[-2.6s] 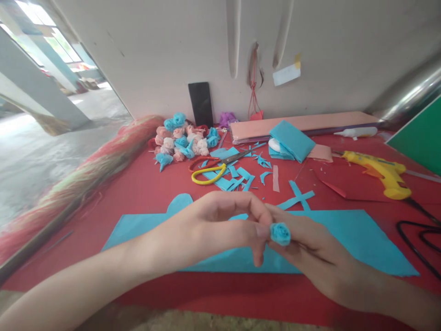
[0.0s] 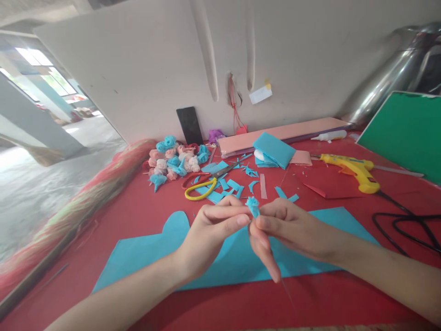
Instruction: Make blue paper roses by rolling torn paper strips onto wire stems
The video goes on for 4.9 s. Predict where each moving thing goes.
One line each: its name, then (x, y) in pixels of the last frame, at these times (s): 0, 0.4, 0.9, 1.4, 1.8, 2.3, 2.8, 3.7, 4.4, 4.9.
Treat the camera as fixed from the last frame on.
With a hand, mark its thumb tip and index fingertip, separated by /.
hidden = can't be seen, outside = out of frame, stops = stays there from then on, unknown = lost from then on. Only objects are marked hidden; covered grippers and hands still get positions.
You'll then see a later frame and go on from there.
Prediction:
blue paper rose on wire stem: (253, 207) (255, 225) (246, 218) (248, 217) (267, 181) (244, 200) stops
left hand: (253, 218)/(254, 223) (262, 235)/(258, 246) (253, 224)/(253, 232) (252, 219)/(253, 219) (226, 194)/(234, 192) (212, 215)/(223, 213) (213, 217)/(217, 220) (213, 218)/(215, 221) (215, 219)/(218, 222) (205, 208)/(207, 210)
right hand: (252, 218)/(266, 254) (256, 239)/(271, 275) (239, 236)/(245, 263) (250, 219)/(257, 242) (259, 192)/(257, 212) (243, 201)/(247, 220) (241, 207)/(245, 224) stops

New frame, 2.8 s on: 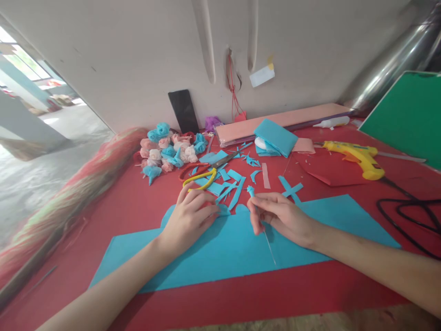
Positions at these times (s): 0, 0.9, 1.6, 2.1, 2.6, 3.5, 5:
blue paper rose on wire stem: (251, 192) (250, 192) (250, 191) (250, 190) (257, 192) (281, 250) (272, 216)
blue paper petal piece: (222, 211) (222, 211) (223, 209) (217, 207) (221, 219) (254, 205) (248, 206)
left hand: (216, 210)/(220, 212) (216, 210)/(219, 214) (218, 211)/(221, 214) (207, 200)/(209, 203) (219, 202)/(210, 190) (247, 201)/(234, 193) (268, 218)/(279, 219)
right hand: (250, 198)/(255, 216) (249, 198)/(255, 216) (249, 197)/(253, 215) (249, 196)/(254, 214) (250, 205)/(253, 230) (288, 244)/(252, 243) (263, 223)/(261, 244)

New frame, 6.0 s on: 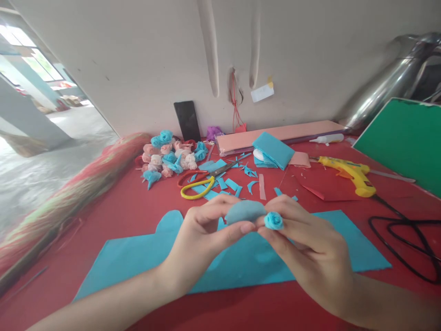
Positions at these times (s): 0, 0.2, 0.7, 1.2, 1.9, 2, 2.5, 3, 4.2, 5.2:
blue paper rose on wire stem: (274, 222) (269, 230) (274, 254) (271, 250) (267, 247) (266, 247) (259, 229) (255, 215) (247, 225) (254, 225)
blue paper petal piece: (245, 213) (252, 220) (269, 233) (267, 234) (271, 236) (269, 237) (270, 227) (252, 233) (254, 235) (259, 236)
left hand: (254, 221)/(261, 223) (255, 225)/(268, 222) (264, 251)/(294, 242) (266, 250)/(283, 237) (269, 246)/(284, 248) (268, 246)/(284, 251) (260, 234)/(268, 239) (254, 223)/(262, 238) (249, 234)/(247, 237) (253, 233)/(257, 233)
right hand: (260, 224)/(254, 243) (259, 226)/(253, 242) (263, 240)/(262, 256) (262, 238)/(262, 255) (262, 236)/(268, 232) (260, 238)/(270, 239) (254, 228)/(260, 240) (247, 246)/(253, 238) (243, 247)/(248, 252) (249, 239)/(254, 255)

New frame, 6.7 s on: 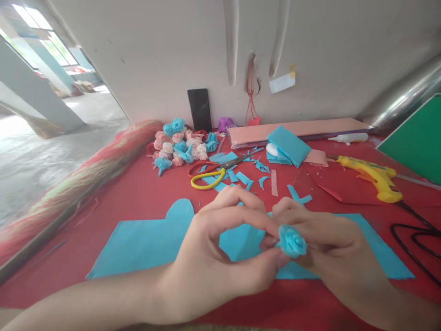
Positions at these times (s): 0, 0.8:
blue paper rose on wire stem: (294, 242) (308, 228)
blue paper petal piece: (285, 245) (297, 233)
left hand: (282, 251)/(287, 248) (274, 233)/(282, 252)
right hand: (273, 249)/(261, 260) (288, 247)/(286, 264)

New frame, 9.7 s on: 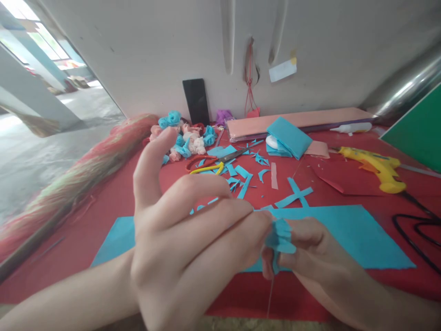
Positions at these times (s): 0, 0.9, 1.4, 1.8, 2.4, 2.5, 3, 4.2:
blue paper rose on wire stem: (280, 232) (278, 235) (302, 224) (290, 224) (292, 228) (290, 224) (291, 214) (279, 240)
blue paper petal piece: (281, 245) (279, 246) (293, 235) (283, 233) (283, 235) (281, 231) (287, 226) (298, 249)
right hand: (268, 256)/(268, 281) (266, 254)/(264, 280) (277, 232)/(274, 259) (276, 233)/(269, 256) (281, 236)/(270, 256) (277, 229)/(266, 244) (279, 225)/(269, 236) (305, 232)/(290, 257)

